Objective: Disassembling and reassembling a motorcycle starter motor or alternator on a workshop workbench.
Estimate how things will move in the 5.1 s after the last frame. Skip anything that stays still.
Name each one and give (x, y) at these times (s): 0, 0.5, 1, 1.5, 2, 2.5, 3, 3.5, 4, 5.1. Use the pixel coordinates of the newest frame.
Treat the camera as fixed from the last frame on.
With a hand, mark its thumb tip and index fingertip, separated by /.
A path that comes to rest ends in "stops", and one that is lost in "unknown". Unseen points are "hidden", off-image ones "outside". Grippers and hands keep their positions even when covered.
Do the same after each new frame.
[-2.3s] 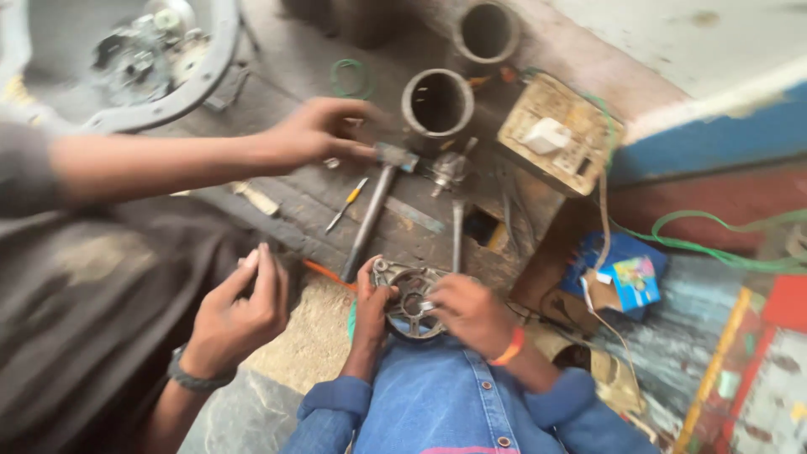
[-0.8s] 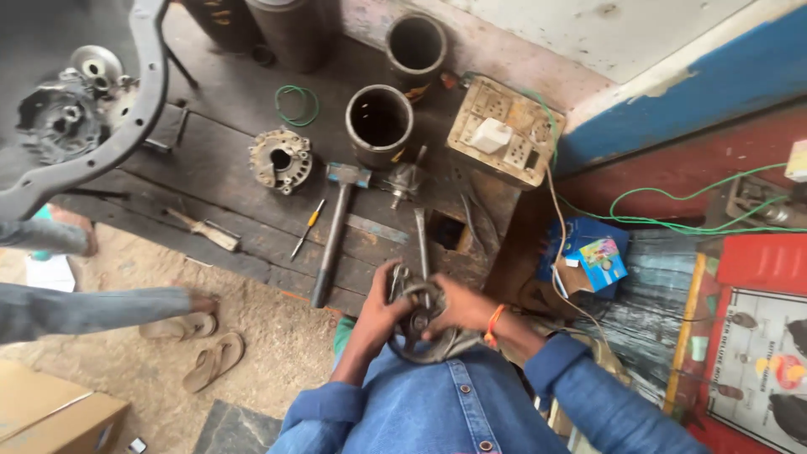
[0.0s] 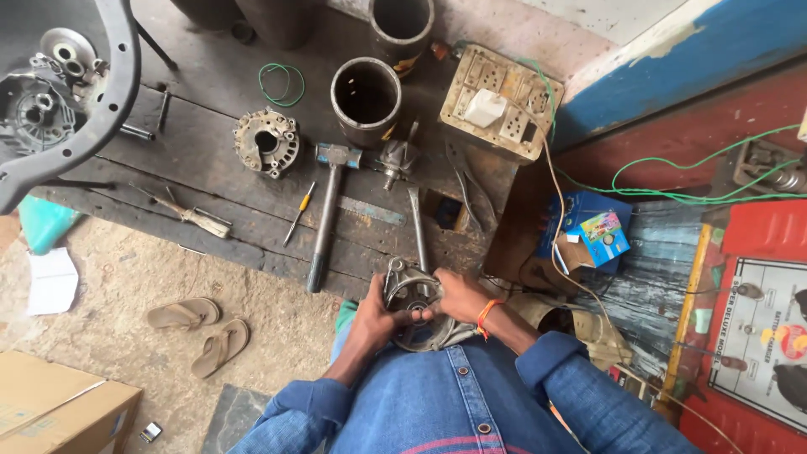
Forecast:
aluminium alternator end housing with bearing: (420, 309) (414, 303) (420, 307) (420, 308) (415, 308) (409, 292) (404, 288) (413, 289) (413, 286) (415, 293)
left hand: (420, 315)/(397, 276) (402, 283)/(393, 272) (411, 287)/(396, 276) (411, 287)/(394, 277) (407, 288)/(391, 279) (408, 284)/(388, 271) (380, 281)/(365, 263) (399, 275)/(389, 261) (399, 274)/(389, 259) (411, 289)/(397, 261)
right hand: (425, 315)/(435, 281) (421, 320)/(416, 287) (422, 320)/(415, 291) (420, 323)/(418, 295) (418, 324)/(418, 303) (420, 324)/(419, 307) (439, 280)/(443, 280) (409, 302)/(411, 289) (417, 303)/(409, 275) (423, 294)/(421, 269)

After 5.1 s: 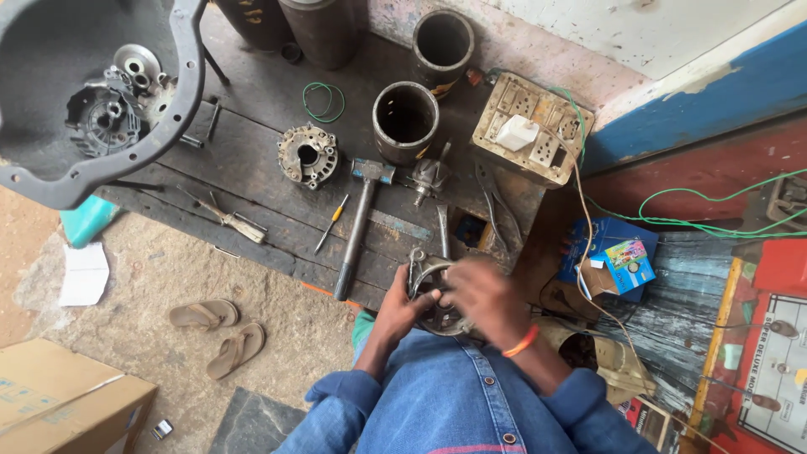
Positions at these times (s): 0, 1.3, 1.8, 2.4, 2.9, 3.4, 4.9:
aluminium alternator end housing with bearing: (440, 296) (437, 307) (438, 310) (433, 299) (410, 282) (412, 253) (425, 265)
steel chisel: (444, 232) (444, 232) (444, 232) (444, 232) (452, 221) (498, 237) (437, 269)
left hand: (437, 292)/(424, 265) (433, 316)/(417, 290) (433, 313)/(415, 292) (426, 305)/(407, 291) (393, 274)/(385, 269) (392, 248)/(375, 254) (411, 292)/(399, 229)
right hand: (450, 297)/(449, 273) (440, 320)/(454, 288) (438, 321)/(452, 289) (436, 308)/(451, 286) (444, 244)/(464, 242) (486, 231)/(499, 214) (443, 270)/(441, 260)

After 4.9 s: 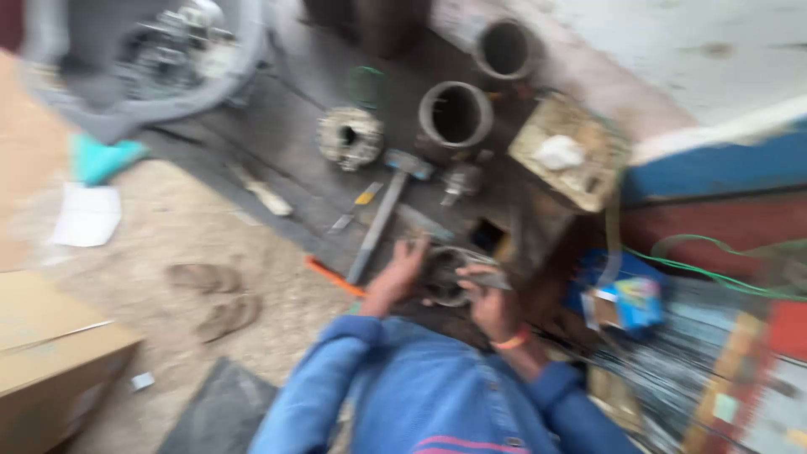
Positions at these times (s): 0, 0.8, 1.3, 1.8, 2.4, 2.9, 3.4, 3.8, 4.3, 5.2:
aluminium alternator end housing with bearing: (446, 275) (469, 260) (475, 262) (460, 280) (458, 277) (462, 282) (463, 283) (454, 283) (408, 291) (423, 274)
steel chisel: (483, 279) (483, 260) (492, 264) (505, 299) (518, 302) (538, 299) (529, 275) (542, 285) (468, 242) (459, 235)
small yellow screwdriver: (358, 206) (358, 206) (358, 206) (358, 206) (358, 206) (358, 206) (358, 206) (358, 206) (358, 206) (348, 180)
left hand: (427, 299)/(427, 235) (435, 270)/(435, 240) (435, 267)/(436, 249) (436, 294)/(435, 248) (439, 302)/(433, 248) (436, 291)/(438, 251) (443, 316)/(441, 251) (435, 318)/(437, 255) (408, 328)/(391, 266) (358, 197)/(336, 173)
right hand: (470, 283)/(470, 273) (471, 262)/(475, 257) (477, 268)/(477, 260) (485, 296)/(498, 286) (485, 289)/(486, 282) (510, 293)/(525, 286) (508, 274)/(514, 271) (540, 272)/(538, 267) (469, 277)/(475, 241) (478, 256)/(486, 249)

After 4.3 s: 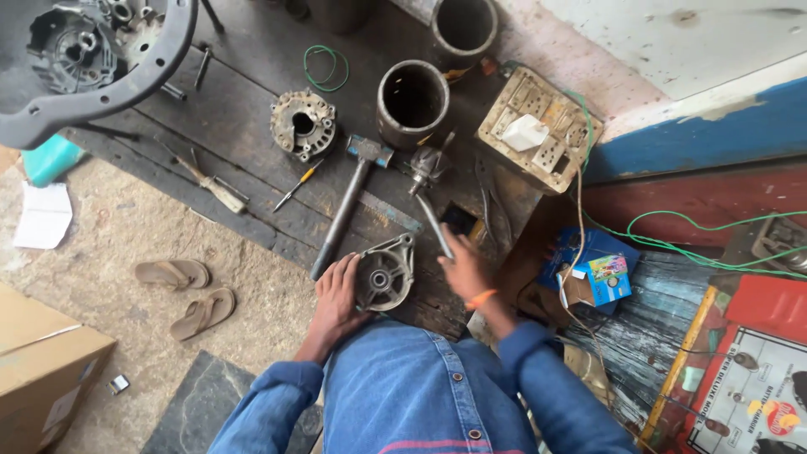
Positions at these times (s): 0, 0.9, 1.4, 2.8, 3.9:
aluminium alternator end housing with bearing: (381, 276) (401, 257) stops
small yellow screwdriver: (300, 183) (306, 165) (357, 211) (400, 260) (407, 258)
dark metal pliers: (490, 202) (490, 202) (490, 202) (497, 259) (468, 285)
left hand: (378, 316)/(356, 254) (317, 184)/(291, 160) (353, 219)/(357, 202) (393, 260)/(407, 249) (402, 255)/(409, 247)
right hand: (439, 260)/(443, 223) (447, 238)/(455, 229) (496, 222)/(518, 208) (495, 271)/(498, 267) (476, 327)/(467, 297)

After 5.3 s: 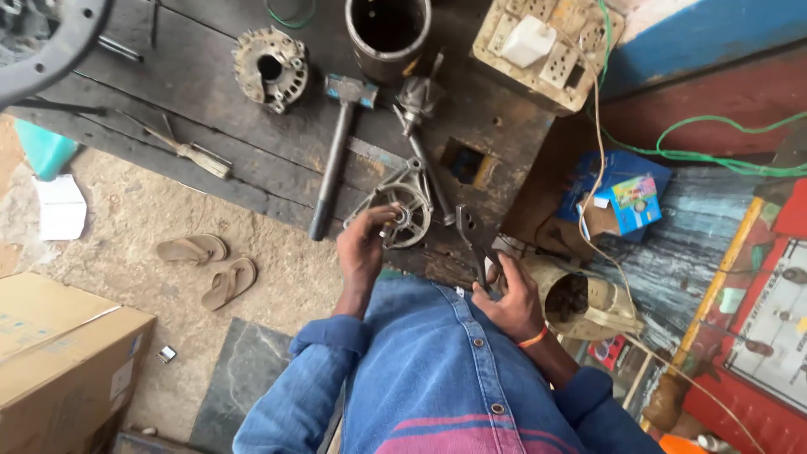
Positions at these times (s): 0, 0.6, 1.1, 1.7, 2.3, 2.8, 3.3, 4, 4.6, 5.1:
small yellow screwdriver: (386, 230) (391, 218) (394, 212) (380, 208) (397, 215) (396, 220) (396, 225) stops
dark metal pliers: (478, 248) (477, 250) (472, 249) (462, 247) (444, 239) (474, 270) (471, 228) (460, 234) (447, 234) (442, 239)
left hand: (386, 221)/(392, 216) (391, 224)/(398, 212) (396, 219)/(398, 207) (384, 217)/(386, 205) (392, 224)/(402, 212) (403, 239)/(412, 220) (390, 237)/(394, 219) stops
right hand: (475, 287)/(492, 251) (478, 291)/(493, 254) (475, 292)/(489, 253) (469, 292)/(481, 248) (457, 283)/(463, 225) (457, 273)/(461, 221) (475, 275)/(490, 221) (468, 281)/(481, 228) (459, 282)/(468, 227) (458, 285)/(465, 231)

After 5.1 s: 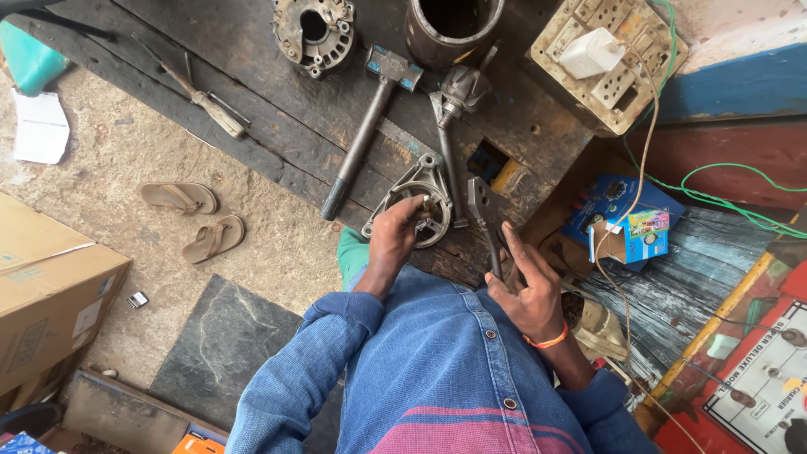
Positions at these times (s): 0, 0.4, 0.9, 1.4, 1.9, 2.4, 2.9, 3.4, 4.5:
small yellow screwdriver: (425, 207) (433, 209) (445, 212) (422, 194) (421, 192) (429, 189) (441, 189) (417, 187) (412, 186)
dark metal pliers: (485, 227) (482, 221) (524, 230) (528, 226) (523, 232) (520, 234) (532, 176) (529, 191) (519, 223)
left hand: (422, 214)/(427, 197) (422, 219)/(433, 203) (429, 229)/(446, 206) (426, 208)/(423, 188) (423, 201)/(422, 185) (430, 203)/(434, 183) (436, 209)/(441, 182) (417, 204)/(418, 186) (414, 199)/(411, 183)
right hand: (488, 276)/(509, 223) (485, 275)/(504, 219) (507, 285)/(532, 230) (516, 279)/(547, 229) (511, 283)/(544, 234) (510, 286)/(543, 235) (499, 243)/(531, 198) (517, 244)/(547, 192) (507, 266)/(534, 219)

